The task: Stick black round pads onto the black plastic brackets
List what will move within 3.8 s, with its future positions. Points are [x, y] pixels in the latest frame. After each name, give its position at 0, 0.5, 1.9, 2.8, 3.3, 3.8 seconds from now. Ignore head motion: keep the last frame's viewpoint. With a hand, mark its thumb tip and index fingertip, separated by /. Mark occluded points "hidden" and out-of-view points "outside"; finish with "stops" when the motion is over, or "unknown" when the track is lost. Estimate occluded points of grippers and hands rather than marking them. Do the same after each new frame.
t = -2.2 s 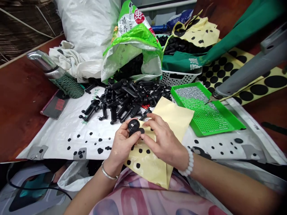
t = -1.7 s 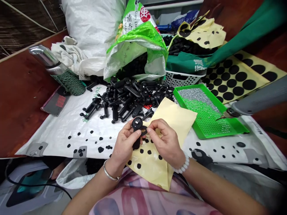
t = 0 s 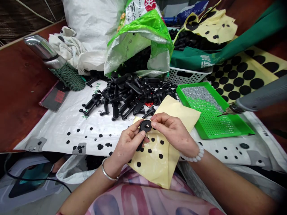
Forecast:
left hand: [147, 130]/[146, 120] [147, 128]/[145, 120] [144, 129]/[143, 120] [142, 136]/[140, 120] [139, 131]/[142, 120] [142, 126]/[145, 123]

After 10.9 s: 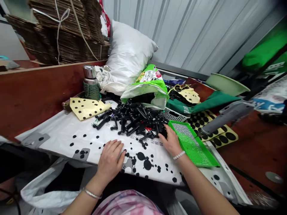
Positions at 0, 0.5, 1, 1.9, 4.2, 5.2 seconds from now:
yellow sheet with large black round pads: [188, 95] [188, 95] [188, 95] [188, 95] [160, 139] [161, 139]
black plastic bracket with round head: hidden hidden hidden [138, 155] [126, 134] [120, 140]
left hand: [122, 151]/[124, 144] [123, 151]/[124, 145] [123, 151]/[125, 145] [145, 142]/[138, 130] [130, 134]/[125, 127] [148, 145]/[145, 137]
right hand: [160, 133]/[163, 125] [155, 124]/[154, 121] [157, 130]/[157, 129] [145, 156]/[141, 152] [182, 134]/[179, 122] [162, 147]/[160, 147]

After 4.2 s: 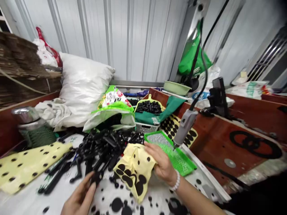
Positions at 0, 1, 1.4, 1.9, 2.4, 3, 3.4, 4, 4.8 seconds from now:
yellow sheet with large black round pads: [135, 168] [140, 166] [143, 171] [145, 174] [145, 180] [146, 181] [145, 182] [124, 176] [125, 173]
black plastic bracket with round head: [94, 180] [84, 197] stops
left hand: [96, 182]/[92, 171] [121, 186]/[118, 174] [122, 186]/[118, 179] [133, 183]/[137, 186] [132, 182]/[134, 181] [132, 183]/[133, 186] [130, 172]/[132, 167] [128, 177]/[133, 177] [132, 173]/[135, 174]
right hand: [153, 154]/[146, 143] [139, 178]/[138, 179] [148, 185]/[147, 184] [147, 184]/[142, 180] [142, 179]/[137, 175] [144, 176]/[138, 173] [136, 170]/[136, 170] [135, 181]/[136, 182] [141, 177]/[137, 173]

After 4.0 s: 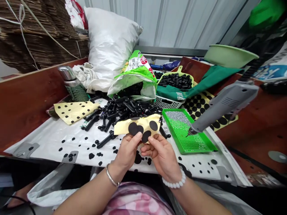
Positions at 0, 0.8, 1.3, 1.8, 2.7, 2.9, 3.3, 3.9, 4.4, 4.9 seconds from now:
yellow sheet with large black round pads: [140, 127] [139, 128] [148, 128] [154, 134] [155, 136] stops
black plastic bracket with round head: [106, 140] [106, 140] [106, 140] [106, 140] [109, 136] [115, 142] [128, 144] stops
black round pad: [146, 137] [148, 138] [158, 153] [150, 148] [138, 140] [144, 134] [131, 141] stops
left hand: [142, 132]/[147, 134] [146, 132]/[148, 134] [155, 130]/[160, 133] [150, 146]/[150, 154] [111, 137]/[110, 133] [117, 139]/[118, 135] [130, 146]/[131, 136] [128, 152]/[130, 135] [131, 148]/[130, 135] [133, 145]/[131, 136]
right hand: [148, 137]/[149, 139] [154, 137]/[150, 134] [161, 165]/[155, 162] unknown

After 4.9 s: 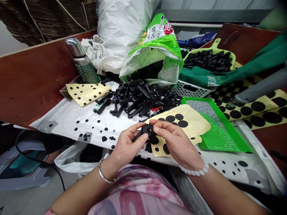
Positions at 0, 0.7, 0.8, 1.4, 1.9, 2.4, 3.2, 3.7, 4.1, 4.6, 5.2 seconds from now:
black round pad: [148, 130] [148, 129] [147, 130] [145, 141] [153, 133] [150, 133] [150, 133] [149, 133] stops
left hand: [151, 136]/[147, 125] [147, 135]/[146, 125] [146, 135]/[146, 125] [150, 137]/[146, 125] [148, 139]/[147, 126] [148, 140]/[147, 127] [147, 140]/[147, 126] [145, 136]/[146, 126] [142, 133]/[145, 126] [146, 133]/[145, 126] [143, 132]/[144, 126]
right hand: [154, 127]/[155, 132] [154, 126]/[153, 131] [154, 127]/[153, 130] [157, 141]/[153, 142] [160, 130]/[161, 135] [156, 129]/[158, 134] [156, 129]/[158, 134] [156, 130]/[159, 135] [155, 129]/[158, 135] [154, 129]/[154, 134] [155, 130]/[154, 134]

